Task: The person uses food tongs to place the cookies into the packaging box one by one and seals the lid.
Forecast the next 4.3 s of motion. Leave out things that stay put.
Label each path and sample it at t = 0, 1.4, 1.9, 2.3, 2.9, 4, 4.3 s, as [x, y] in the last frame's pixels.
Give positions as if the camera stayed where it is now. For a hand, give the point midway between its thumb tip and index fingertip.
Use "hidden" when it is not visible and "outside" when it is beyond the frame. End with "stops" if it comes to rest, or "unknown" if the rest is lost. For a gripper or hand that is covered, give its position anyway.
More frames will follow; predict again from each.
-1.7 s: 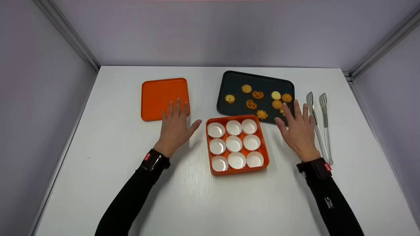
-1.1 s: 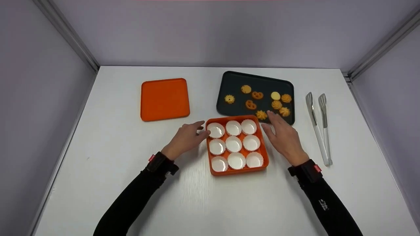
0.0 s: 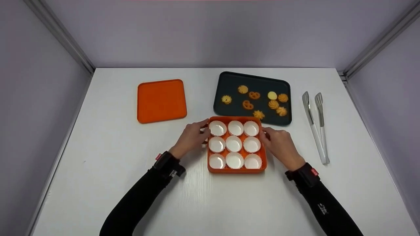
metal food tongs with white handles: [318, 127] [318, 127] [318, 127] [319, 127] [321, 117] [289, 122] [288, 123]
right hand: [259, 132] [311, 116] [315, 134] [317, 134] [321, 122] [294, 127] [293, 128]

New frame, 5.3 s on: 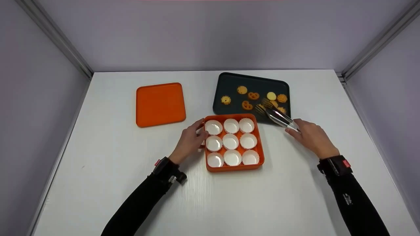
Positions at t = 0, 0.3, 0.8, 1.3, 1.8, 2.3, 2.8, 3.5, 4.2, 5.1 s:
metal food tongs with white handles: [286, 121] [286, 121] [287, 120] [286, 118] [276, 121] [258, 129] [247, 133] [242, 133] [243, 132] [278, 118]
star-shaped golden cookie: [261, 108] [262, 108] [263, 106] [262, 103] [251, 103] [229, 116] [217, 126] [215, 127] [213, 130] [213, 130]
right hand: [290, 127] [290, 126] [291, 126] [291, 125] [283, 126] [264, 135] [253, 140] [248, 139] [250, 138] [283, 124]

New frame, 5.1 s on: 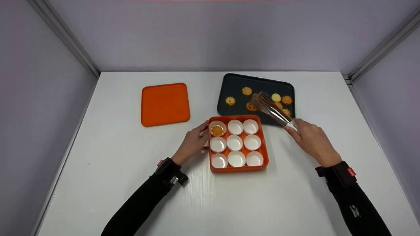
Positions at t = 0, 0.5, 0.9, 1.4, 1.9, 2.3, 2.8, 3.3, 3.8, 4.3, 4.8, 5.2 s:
metal food tongs with white handles: [283, 119] [281, 121] [276, 120] [276, 119] [279, 118] [279, 118] [280, 119] [284, 119] [285, 120] [285, 124] [277, 131] [270, 134]
pretzel-shaped cookie: [251, 106] [251, 106] [251, 106] [253, 106] [256, 104] [257, 104] [258, 104] [261, 104] [261, 102] [256, 106] [246, 114] [242, 120]
right hand: [288, 126] [286, 128] [282, 129] [283, 127] [283, 126] [282, 125] [285, 124] [289, 125] [290, 126] [290, 130] [282, 138] [277, 141]

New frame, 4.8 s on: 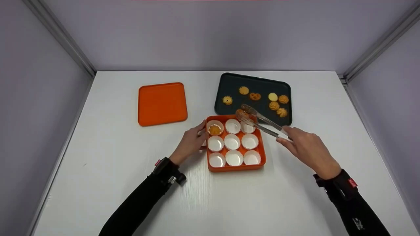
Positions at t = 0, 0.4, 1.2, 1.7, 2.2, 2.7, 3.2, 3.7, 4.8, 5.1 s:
metal food tongs with white handles: [274, 130] [267, 133] [261, 134] [260, 134] [259, 134] [269, 128] [279, 118] [281, 115] [273, 116] [271, 112]
pretzel-shaped cookie: [243, 113] [239, 119] [234, 124] [233, 125] [232, 129] stops
right hand: [279, 137] [274, 140] [268, 140] [268, 141] [268, 142] [273, 134] [284, 124] [286, 123] [279, 122] [276, 118]

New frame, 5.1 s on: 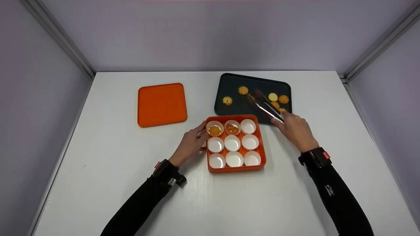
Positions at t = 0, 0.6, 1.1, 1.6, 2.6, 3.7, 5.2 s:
metal food tongs with white handles: [271, 112] [269, 111] [271, 112] [275, 114] [279, 124] [277, 137] [276, 127]
pretzel-shaped cookie: [252, 96] [251, 96] [253, 96] [255, 97] [253, 103] [249, 124] [247, 128]
right hand: [277, 118] [274, 118] [274, 119] [278, 119] [285, 130] [286, 144] [282, 133]

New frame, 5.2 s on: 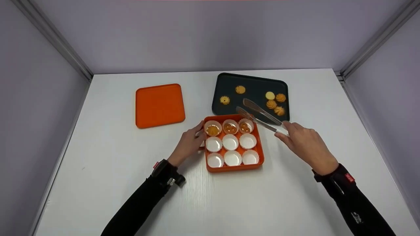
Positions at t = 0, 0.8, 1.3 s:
metal food tongs with white handles: [273, 125] [271, 110] [262, 103]
right hand: [279, 131] [276, 114] [266, 111]

